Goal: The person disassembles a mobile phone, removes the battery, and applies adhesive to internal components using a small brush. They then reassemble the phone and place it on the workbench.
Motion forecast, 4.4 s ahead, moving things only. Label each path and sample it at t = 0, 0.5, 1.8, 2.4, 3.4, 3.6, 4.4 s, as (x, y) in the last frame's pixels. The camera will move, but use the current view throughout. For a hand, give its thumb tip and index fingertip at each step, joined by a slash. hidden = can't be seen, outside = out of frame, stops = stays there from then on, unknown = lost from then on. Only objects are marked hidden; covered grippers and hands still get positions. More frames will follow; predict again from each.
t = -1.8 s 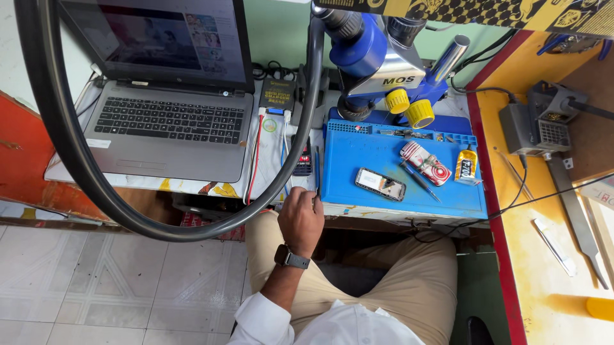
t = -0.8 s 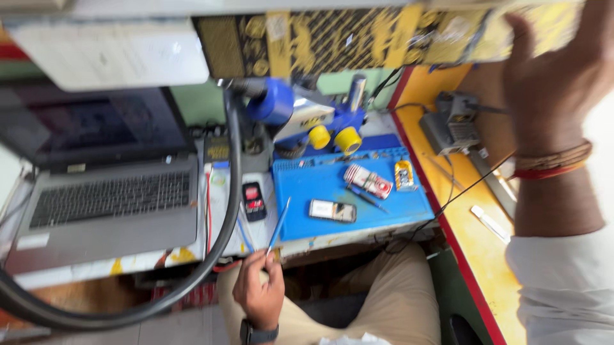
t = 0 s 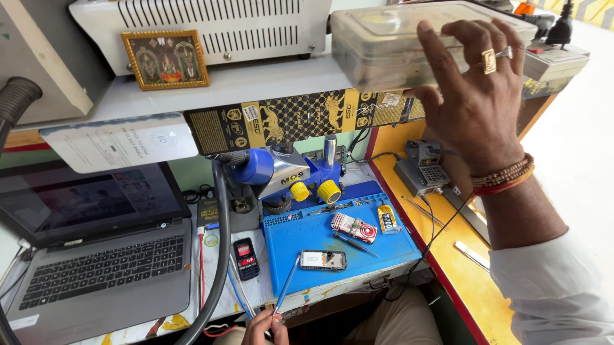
small blue-handled brush: (287, 283) (304, 293) (480, 314) (394, 311) (359, 327) (342, 320) (356, 293)
left hand: (275, 318)/(269, 316) (287, 322)/(284, 322) (393, 315)/(396, 322) (402, 318)/(406, 321) (384, 334)/outside (334, 312)/(355, 322) (363, 298)/(362, 292)
right hand: (413, 92)/(425, 36) (407, 117)/(438, 60) (459, 324)/(453, 323) (445, 332)/(449, 331) (439, 301)/(443, 306) (516, 313)/(513, 318) (555, 324)/(598, 320)

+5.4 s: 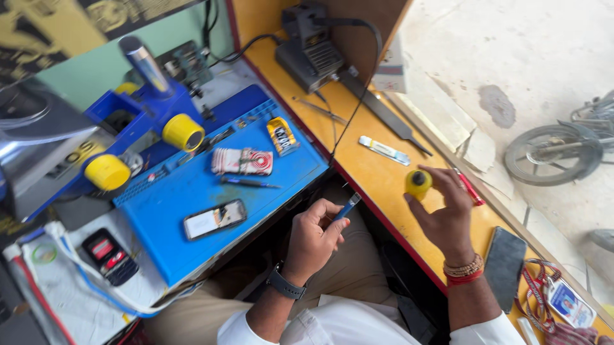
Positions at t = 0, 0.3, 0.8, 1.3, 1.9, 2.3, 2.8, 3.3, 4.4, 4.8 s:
small blue-handled brush: (343, 211) (358, 184) (361, 175) (361, 179) (362, 181) (363, 182) stops
yellow squeeze bottle with black nozzle: (418, 183) (430, 188) (420, 193) (417, 195) (417, 198) stops
left hand: (346, 217)/(343, 214) (359, 191)/(355, 188) (346, 185)/(351, 183) (351, 188)/(351, 184) (352, 189)/(353, 183) (351, 190)/(352, 184) (352, 192)/(353, 186) (354, 192)/(354, 186) (355, 193)/(355, 190) (352, 194)/(354, 193)
right hand: (408, 194)/(422, 167) (417, 201)/(427, 167) (412, 204)/(417, 177) (410, 206)/(412, 179) (409, 207)/(411, 181) stops

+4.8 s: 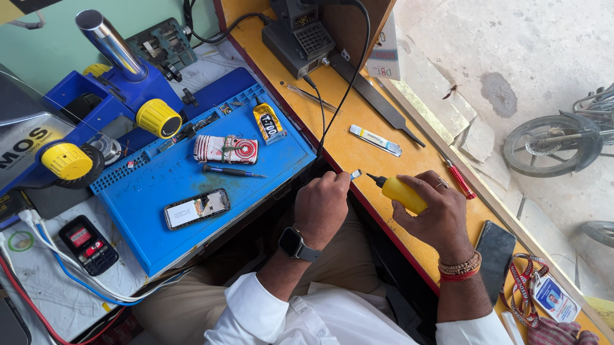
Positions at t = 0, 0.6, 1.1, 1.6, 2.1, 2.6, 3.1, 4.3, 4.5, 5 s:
small blue-handled brush: (353, 176) (350, 175) (348, 175) (340, 183) (305, 203) (299, 206) (284, 202) (262, 184) (259, 205) (255, 180)
yellow squeeze bottle with black nozzle: (403, 194) (401, 196) (401, 197) (441, 167) (423, 174) (410, 180) stops
left hand: (339, 185)/(341, 183) (337, 183)/(337, 183) (335, 183)/(336, 181) (340, 187)/(334, 186) (306, 196)/(314, 199) (294, 197)/(306, 201) (276, 229)/(269, 229) (202, 279)/(200, 286) (231, 258)/(213, 248) (207, 258)/(202, 262)
right hand: (396, 202)/(399, 177) (395, 204)/(397, 180) (394, 204)/(396, 179) (429, 174)/(442, 152) (417, 175)/(443, 166) (437, 185)/(460, 181) (283, 182)/(280, 172) (244, 200)/(237, 199) (242, 228)/(236, 226) (232, 202)/(229, 198)

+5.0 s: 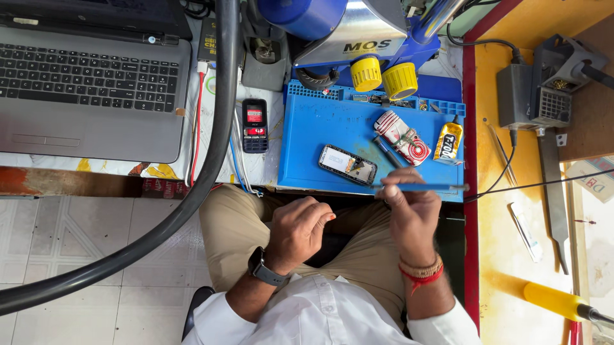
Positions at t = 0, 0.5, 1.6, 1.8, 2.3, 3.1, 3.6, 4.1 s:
small blue-handled brush: (422, 188) (395, 154) (380, 164) (380, 163) (383, 160) (384, 157) (384, 158) (384, 163)
left hand: (334, 212)/(329, 212) (360, 208)/(346, 202) (361, 209)/(348, 206) (362, 208)/(347, 206) stops
right hand: (385, 187)/(385, 182) (372, 157)/(376, 152) (359, 162)/(363, 161) stops

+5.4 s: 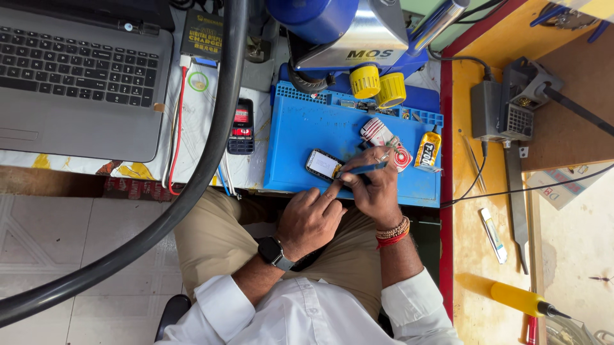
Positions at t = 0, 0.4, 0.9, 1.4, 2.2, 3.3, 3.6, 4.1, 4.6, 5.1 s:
small blue-handled brush: (365, 169) (410, 184) (340, 211) (332, 210) (348, 227) (339, 268) (345, 264) (357, 217) (359, 201) (357, 204)
opened mobile phone with loose screen: (333, 170) (319, 178) (321, 176) (320, 174) (298, 218) (301, 214) (307, 214) (315, 224) (320, 223) (315, 231)
left hand: (344, 210)/(330, 210) (321, 191)/(322, 190) (323, 193)/(322, 188) (282, 179)/(275, 181) (283, 182)/(316, 197) (289, 208)/(300, 168) (291, 203)/(303, 172) (298, 211)/(310, 187) (303, 208)/(314, 201) (302, 213)/(316, 204)
right hand: (345, 167)/(348, 168) (387, 174)/(386, 173) (331, 207)/(345, 189) (317, 200)/(338, 176) (325, 227)/(308, 194) (308, 248)/(311, 224) (326, 227)/(324, 219) (335, 200)/(329, 203) (336, 197)/(329, 203) (332, 202)/(327, 210)

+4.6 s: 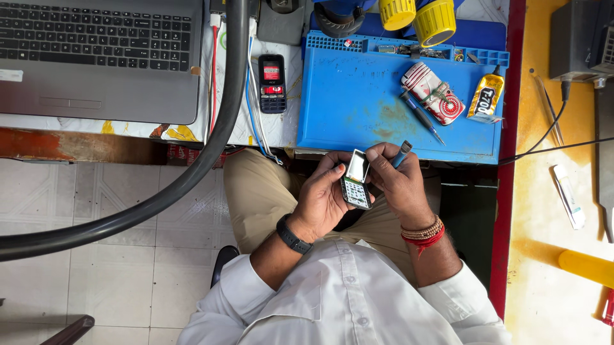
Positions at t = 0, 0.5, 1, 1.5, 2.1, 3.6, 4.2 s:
small blue-handled brush: (400, 156) (397, 160) (397, 178) (409, 164) (397, 168) (329, 208) (363, 215)
opened mobile phone with loose screen: (356, 180) (350, 188) (346, 194) (335, 187) (308, 164) (318, 163) (312, 161)
left hand: (338, 164)/(349, 158) (337, 170)/(351, 161) (335, 174)/(354, 149) (322, 170)/(340, 136) (290, 152)/(306, 112) (304, 150)/(317, 116) (297, 150)/(311, 115)
right hand: (373, 152)/(367, 160) (369, 158)/(364, 167) (368, 167)/(364, 174) (379, 160)/(377, 157) (383, 172)/(380, 177) (334, 205)/(332, 199) (336, 201)/(345, 197)

